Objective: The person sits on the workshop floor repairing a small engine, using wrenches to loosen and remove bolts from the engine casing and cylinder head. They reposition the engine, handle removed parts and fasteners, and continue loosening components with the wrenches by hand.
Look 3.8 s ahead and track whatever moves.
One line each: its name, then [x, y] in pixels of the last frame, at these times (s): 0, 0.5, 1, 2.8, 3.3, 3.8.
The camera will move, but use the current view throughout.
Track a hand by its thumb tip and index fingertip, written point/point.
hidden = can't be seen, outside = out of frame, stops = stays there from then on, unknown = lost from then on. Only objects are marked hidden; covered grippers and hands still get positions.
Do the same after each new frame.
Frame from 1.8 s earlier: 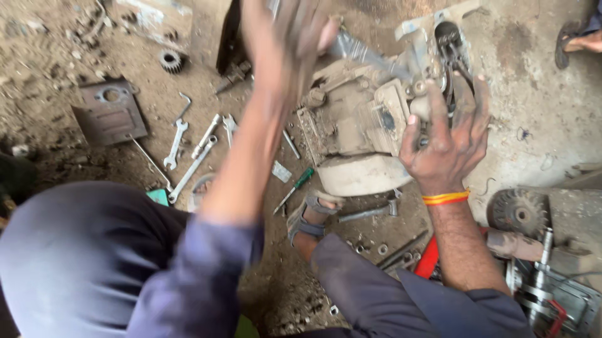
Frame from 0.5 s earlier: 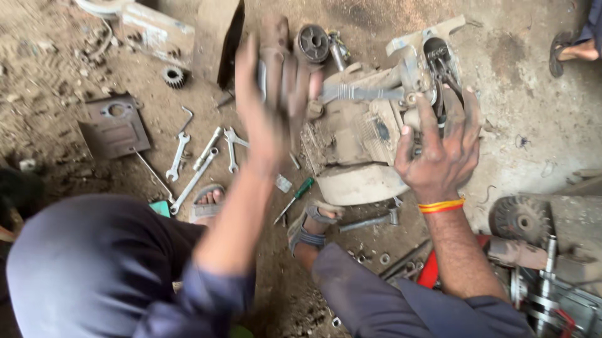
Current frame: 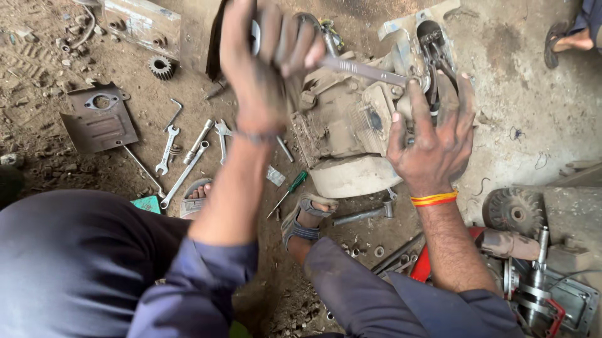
long silver ring wrench: [339, 65] [319, 81] [304, 93] [323, 100] [379, 5] [329, 55]
right hand: [399, 118]/[411, 87] [400, 117]/[408, 88] [399, 116]/[400, 86] [390, 111]/[413, 74] [389, 112]/[400, 83] [396, 116]/[413, 81]

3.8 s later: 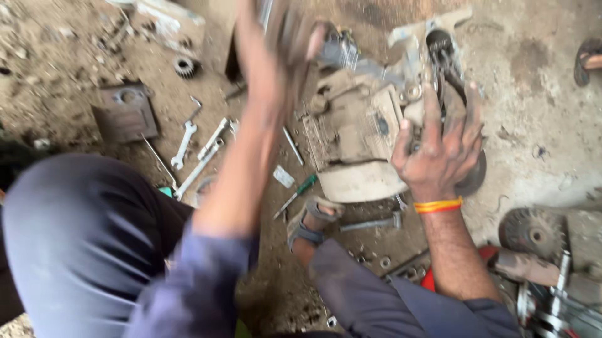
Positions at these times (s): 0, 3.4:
left hand: outside/[267, 80] outside/[272, 35]

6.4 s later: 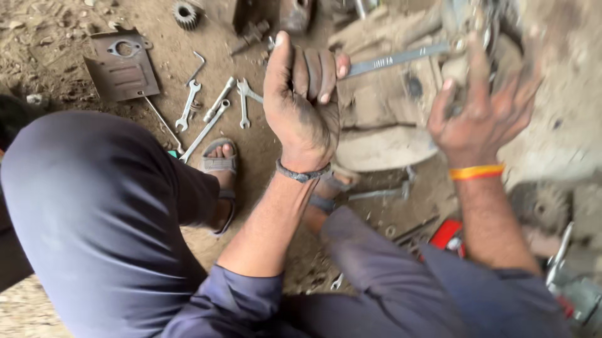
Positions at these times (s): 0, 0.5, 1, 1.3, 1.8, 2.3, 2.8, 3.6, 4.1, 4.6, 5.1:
long silver ring wrench: [374, 65] [364, 43] [357, 29] [355, 23] [306, 12] outside outside [330, 29] [356, 87] outside outside
small grey engine block: [414, 84] [419, 82] [417, 82] [409, 81] [430, 87] [428, 86] [420, 83] [446, 90] [436, 86] [433, 85] [441, 89]
right hand: [451, 87]/[474, 41] [448, 88]/[476, 54] [448, 85]/[460, 51] [439, 77]/[462, 40] [426, 74]/[446, 33] [417, 74]/[434, 32] [409, 61]/[427, 22] [427, 68]/[463, 17] [415, 75]/[435, 28] [424, 75]/[432, 27] [427, 77]/[435, 32]

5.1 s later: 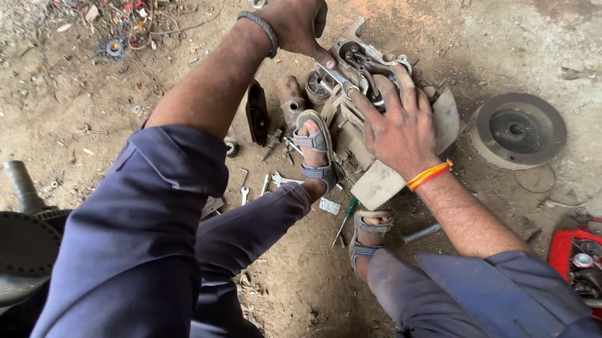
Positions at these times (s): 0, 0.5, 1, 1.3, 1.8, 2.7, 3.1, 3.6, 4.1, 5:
long silver ring wrench: [322, 62] [302, 56] [307, 136] [304, 142] [346, 158] [282, 90] [282, 122] [309, 146] [345, 148] [289, 96]
left hand: [327, 70]/[308, 42] [308, 72]/[282, 53] [315, 172]/[296, 172] [306, 148]/[292, 173] [337, 103]/[352, 115] [290, 93]/[251, 110] [285, 130]/[261, 142] [309, 161]/[306, 182] [341, 125]/[347, 138] [284, 96]/[254, 115]
right hand: [371, 118]/[353, 91] [372, 116]/[362, 79] [367, 117]/[357, 83] [363, 115]/[362, 76] [378, 114]/[362, 86] [366, 116]/[353, 91] [364, 114]/[359, 77] [360, 116]/[350, 82] [375, 111]/[359, 78] [376, 118]/[361, 90]

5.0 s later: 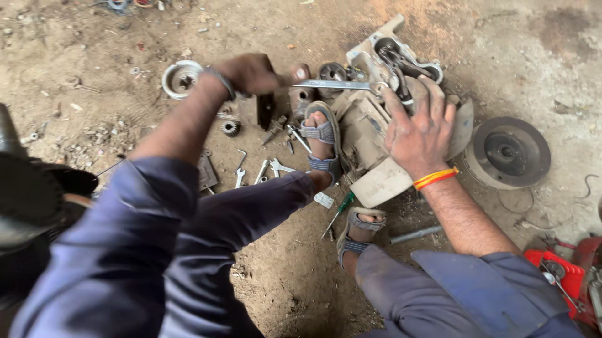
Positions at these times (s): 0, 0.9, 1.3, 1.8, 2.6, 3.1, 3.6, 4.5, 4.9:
long silver ring wrench: [310, 84] [341, 109] [347, 57] [381, 48] [325, 82] [356, 113] [385, 52] [353, 133] [345, 133]
left hand: [308, 83]/[271, 97] [351, 99]/[335, 117] [357, 62]/[329, 48] [389, 62]/[376, 30] [343, 91]/[310, 82] [347, 103]/[338, 121] [332, 125]/[329, 119] [349, 158]/[333, 147] [333, 159]/[325, 134]
right hand: [395, 120]/[386, 90] [403, 112]/[400, 78] [400, 115]/[383, 86] [403, 118]/[391, 87] [401, 120]/[388, 90] [403, 116]/[398, 87] [407, 122]/[395, 92] [397, 122]/[384, 89] [398, 126]/[385, 92]

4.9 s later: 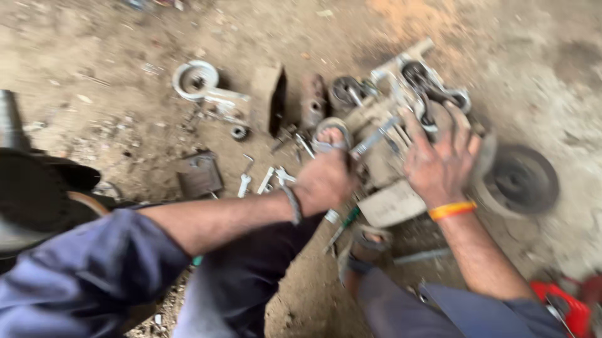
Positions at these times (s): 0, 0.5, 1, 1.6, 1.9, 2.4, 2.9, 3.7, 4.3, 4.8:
long silver ring wrench: [359, 150] [370, 123] [381, 74] [373, 147] [382, 132] [373, 72] [394, 166] [363, 74] [352, 128] [366, 75]
small grey engine block: [412, 141] [411, 146] [407, 135] [411, 124] [409, 127] [415, 138] stops
left hand: [345, 175]/[339, 149] [353, 134]/[335, 148] [392, 83]/[358, 63] [394, 160]/[375, 166] [396, 124]/[380, 134] [402, 96]/[370, 80] [416, 165]/[401, 183] [386, 96]/[346, 82] [357, 118]/[330, 143] [334, 128]/[335, 132]
right hand: [415, 147]/[405, 112] [430, 133]/[426, 112] [427, 135]/[418, 109] [424, 124]/[415, 101] [424, 122]/[422, 99] [421, 135]/[414, 110] [416, 137]/[414, 105] [417, 144]/[408, 111] stops

